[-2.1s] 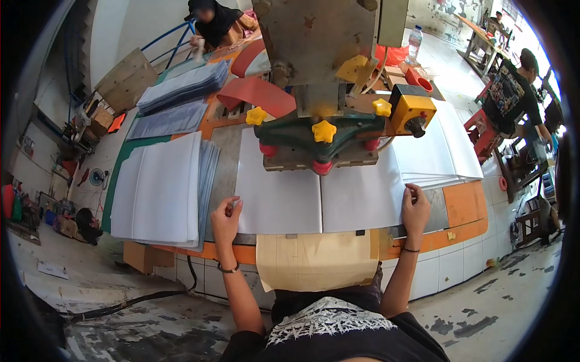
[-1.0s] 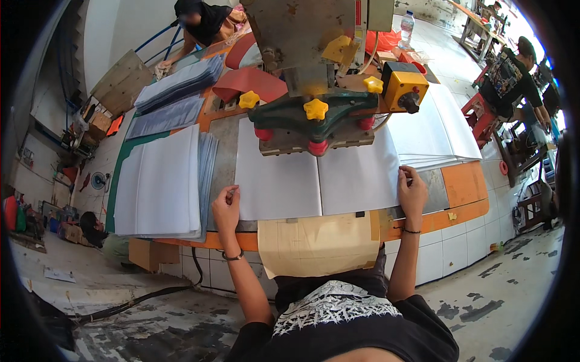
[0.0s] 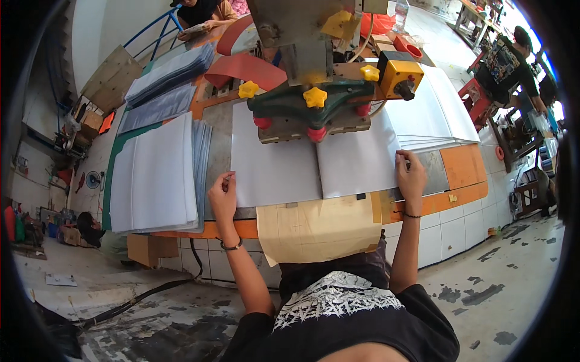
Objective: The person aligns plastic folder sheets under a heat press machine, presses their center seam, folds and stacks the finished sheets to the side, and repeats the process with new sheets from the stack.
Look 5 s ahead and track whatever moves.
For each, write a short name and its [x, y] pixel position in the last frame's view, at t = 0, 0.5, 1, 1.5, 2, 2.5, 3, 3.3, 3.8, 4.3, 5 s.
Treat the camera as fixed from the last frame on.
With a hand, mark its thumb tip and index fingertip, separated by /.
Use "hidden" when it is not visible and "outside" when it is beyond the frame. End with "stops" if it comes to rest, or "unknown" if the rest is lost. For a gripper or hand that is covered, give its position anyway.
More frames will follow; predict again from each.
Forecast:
right hand: [400, 153]/[400, 150] [397, 163]/[400, 157] [390, 164]/[394, 158] [390, 164]/[394, 158] [391, 162]/[395, 156] [396, 155]/[399, 153] stops

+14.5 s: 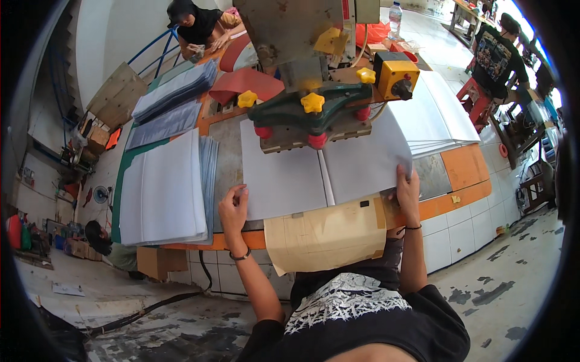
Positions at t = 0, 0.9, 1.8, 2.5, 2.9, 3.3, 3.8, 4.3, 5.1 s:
translucent white plastic folder sheet: [323, 156] [434, 117] [436, 111] [428, 108] stops
translucent white plastic folder sheet: [159, 189] [159, 189] [159, 189] [159, 189] [157, 190] [156, 193] [156, 189] [155, 190] [188, 211]
left hand: [246, 187]/[244, 185] [239, 187]/[238, 186] [243, 184]/[242, 184] [204, 204]/[180, 195] [212, 219]/[185, 204] [207, 221]/[181, 208] [175, 213]/[172, 216] [163, 215]/[171, 227] [245, 248]/[246, 239]
right hand: [398, 161]/[394, 158] [485, 128]/[483, 133] [469, 125]/[486, 131] [465, 130]/[475, 133] [474, 132]/[481, 133] [464, 139]/[465, 138] [465, 140]/[466, 139] [467, 137]/[469, 135] [242, 223]/[241, 214]

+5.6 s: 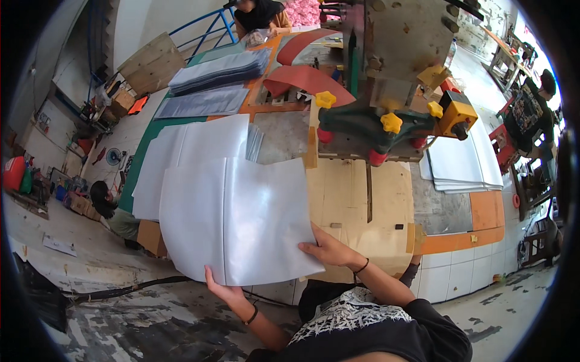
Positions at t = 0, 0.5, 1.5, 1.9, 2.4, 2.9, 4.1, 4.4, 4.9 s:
translucent white plastic folder sheet: [231, 220] [238, 220] [327, 202] [365, 181] [366, 176] stops
left hand: [203, 263]/[209, 252] [215, 269]/[217, 255] [289, 235]/[281, 223] [283, 212]/[258, 201] [285, 214]/[281, 200] [284, 214]/[281, 204] [289, 210]/[283, 201] stops
right hand: [301, 243]/[295, 216] [314, 236]/[313, 220] [400, 216]/[400, 204] [431, 205]/[435, 191] [433, 190]/[438, 179] [432, 192]/[437, 181] stops

